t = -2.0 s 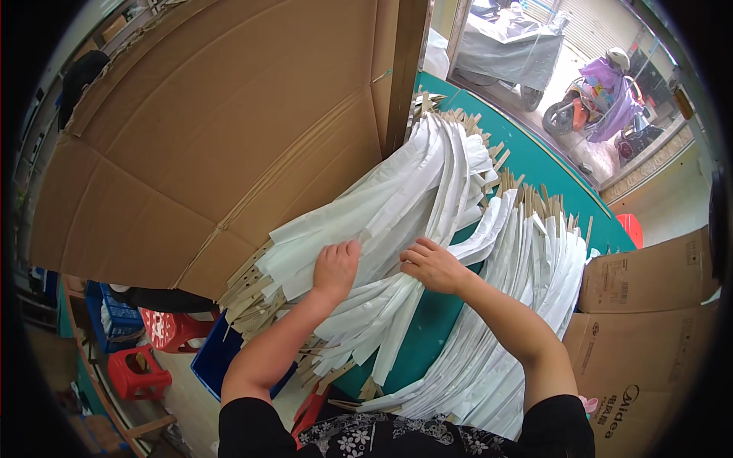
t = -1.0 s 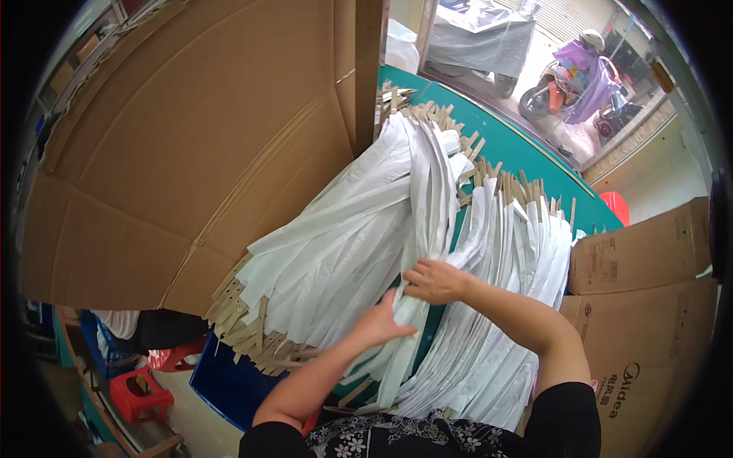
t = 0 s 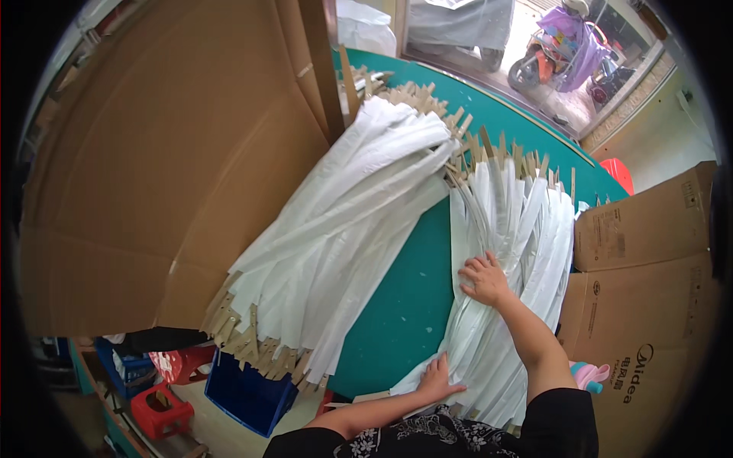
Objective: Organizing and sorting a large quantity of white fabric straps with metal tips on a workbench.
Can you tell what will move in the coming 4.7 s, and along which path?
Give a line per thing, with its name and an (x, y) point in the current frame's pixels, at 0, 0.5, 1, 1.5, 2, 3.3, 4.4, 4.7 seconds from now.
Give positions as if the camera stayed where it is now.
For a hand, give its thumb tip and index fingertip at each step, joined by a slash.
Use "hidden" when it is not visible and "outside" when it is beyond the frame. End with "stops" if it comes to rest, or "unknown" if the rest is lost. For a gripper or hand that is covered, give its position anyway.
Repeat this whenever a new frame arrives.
bundle of white straps with metal tips: hidden hidden (391, 248) (410, 273) (376, 258) (359, 245) (365, 247) (369, 250)
left hand: (464, 389)/(440, 356) (302, 264)/(294, 245) (287, 249)/(270, 234) (289, 248)/(277, 238) (332, 288)/(328, 279) (300, 278)/(283, 260) (277, 264)/(272, 252) (278, 266)/(272, 257)
right hand: (464, 287)/(464, 279) (416, 264)/(413, 249) (370, 274)/(361, 273) (400, 308)/(396, 306) (367, 276)/(357, 269) (347, 267)/(340, 265) (351, 269)/(341, 268) (356, 273)/(348, 272)

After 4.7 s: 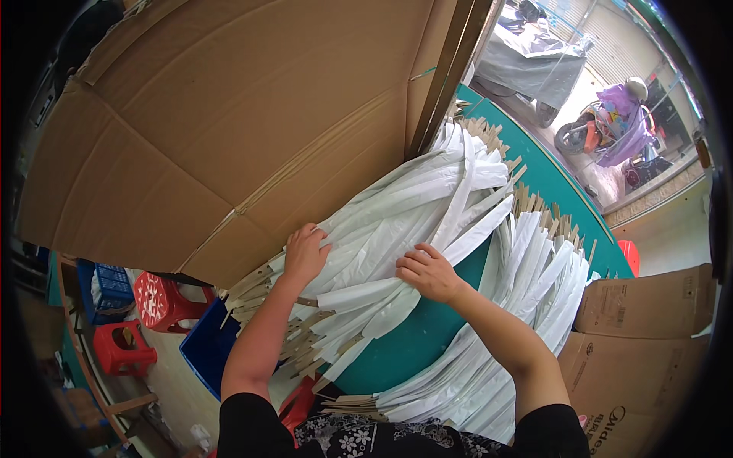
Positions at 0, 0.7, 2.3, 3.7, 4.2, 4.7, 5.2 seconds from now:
bundle of white straps with metal tips: (426, 259) (431, 259) (442, 261) (448, 278) (447, 278) stops
left hand: (326, 249)/(323, 238) (367, 295)/(362, 285) (342, 233)/(334, 217) (369, 298)/(373, 273) (373, 307)/(361, 284) (359, 305)/(359, 300) (395, 342)/(398, 334)
right hand: (407, 277)/(400, 274) (414, 281)/(410, 280) (424, 286)/(412, 284) (429, 300)/(410, 297) (430, 301)/(418, 302) (427, 302)/(419, 302) (431, 308)/(427, 309)

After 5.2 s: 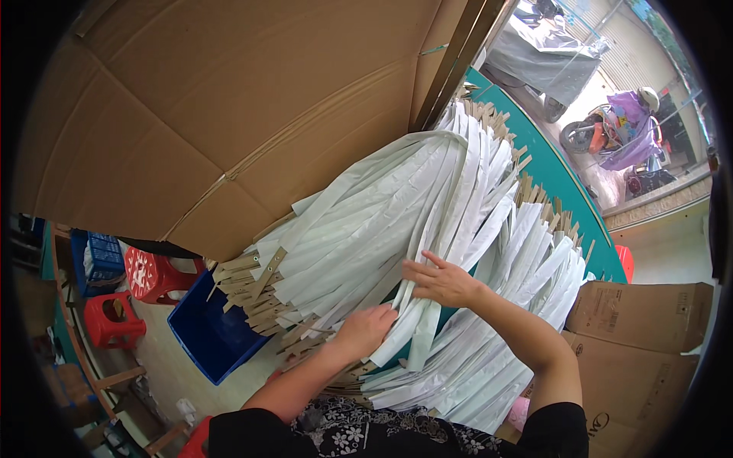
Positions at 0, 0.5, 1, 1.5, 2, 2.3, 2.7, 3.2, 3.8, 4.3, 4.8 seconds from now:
bundle of white straps with metal tips: (438, 259) (443, 259) (445, 266) (446, 270) (454, 284) (448, 299) (447, 294) (489, 311) (508, 336) (502, 327) (502, 327)
left hand: (385, 324)/(388, 315) (353, 281)/(354, 269) (370, 285)/(365, 279) (386, 307)/(383, 297) (397, 306)/(391, 309) (429, 359)/(413, 322) (415, 369)/(408, 342) (440, 398)/(436, 385) (449, 428)/(455, 386) (411, 363)/(394, 335) (311, 229)/(288, 211)
right hand: (424, 292)/(420, 292) (422, 286)/(408, 284) (427, 299)/(419, 298) (427, 297)/(420, 296) (435, 311)/(432, 305) (426, 336)/(418, 323) (408, 320)/(418, 324) (465, 298)/(482, 291) (528, 297)/(535, 293) (458, 288)/(466, 278) (457, 255)/(464, 251)

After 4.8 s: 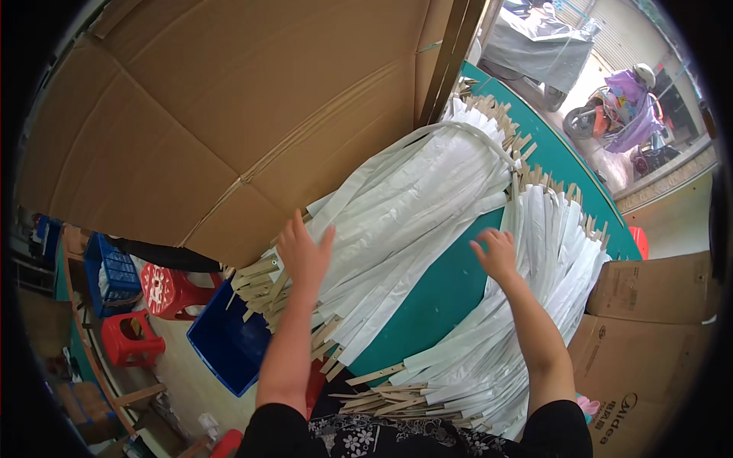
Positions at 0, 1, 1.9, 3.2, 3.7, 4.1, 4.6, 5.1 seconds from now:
left hand: (328, 229)/(303, 214) (369, 288)/(363, 276) (369, 314)/(367, 299) (346, 287)/(344, 276) (369, 314)/(368, 304) (334, 260)/(333, 242) (337, 275)/(344, 266) (352, 293)/(353, 287)
right hand: (473, 245)/(480, 241) (418, 299)/(407, 292) (411, 293)/(398, 287) (405, 291)/(405, 290) (405, 292)/(406, 291) (417, 298)/(406, 292) (406, 292)/(405, 289) (412, 294)/(406, 292)

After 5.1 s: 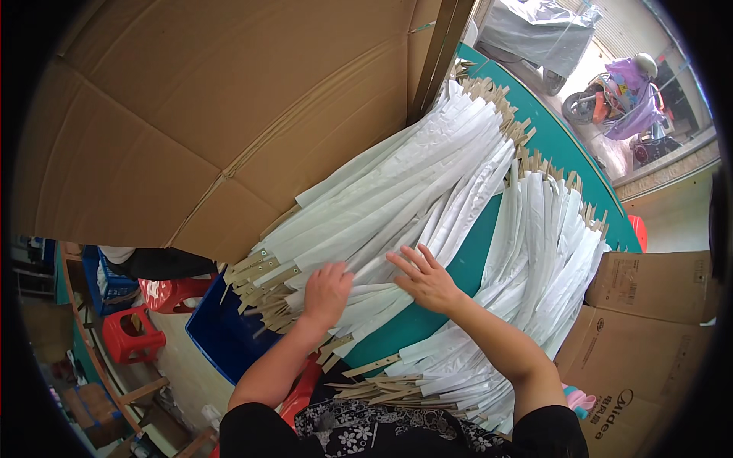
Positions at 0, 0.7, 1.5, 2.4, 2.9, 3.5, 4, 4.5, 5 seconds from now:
bundle of white straps with metal tips: (435, 247) (442, 254) (442, 254) (441, 250) (453, 256) (453, 256) (449, 254) (452, 257) (446, 262)
left hand: (345, 285)/(345, 279) (352, 286)/(352, 272) (333, 238)/(321, 217) (323, 241)/(320, 231) (326, 235)/(313, 215) (313, 230)/(309, 221) (384, 285)/(379, 266) (345, 248)/(333, 231) (346, 255)/(337, 245)
right hand: (406, 285)/(400, 283) (416, 289)/(390, 278) (420, 291)/(407, 291) (415, 288)/(403, 287) (428, 298)/(411, 297) (426, 296)/(421, 294) (430, 298)/(417, 296) (428, 299)/(410, 295) (414, 302)/(413, 299)

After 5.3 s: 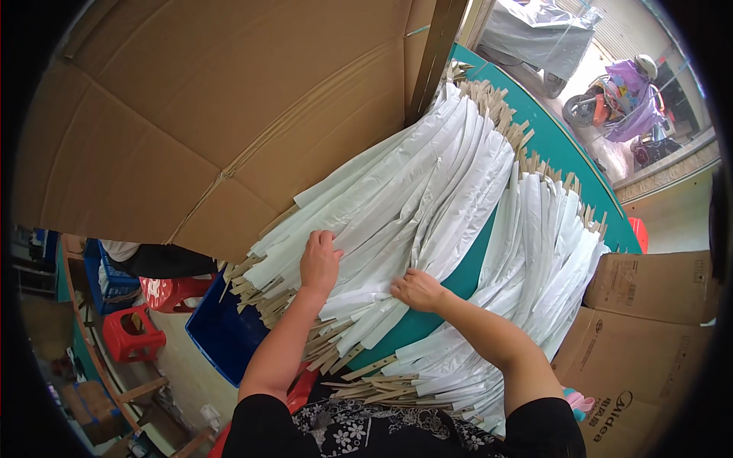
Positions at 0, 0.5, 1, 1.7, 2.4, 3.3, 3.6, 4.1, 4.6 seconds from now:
bundle of white straps with metal tips: (435, 256) (461, 271) (465, 273) (456, 274) (472, 278) (506, 277) (542, 295) (534, 298) (538, 299)
left hand: (341, 254)/(331, 237) (337, 251)/(328, 247) (337, 239)/(334, 225) (367, 271)/(358, 267) (400, 301)/(402, 292) (440, 373)/(441, 346) (485, 410)/(472, 369) (471, 415)/(483, 381) (355, 275)/(351, 267)
right hand: (401, 295)/(401, 293) (435, 311)/(432, 308) (434, 310)/(435, 308) (429, 311)/(419, 305) (439, 314)/(430, 309) (480, 279)/(488, 274) (533, 289)/(530, 281) (549, 275)/(553, 265) (450, 263)/(452, 241)

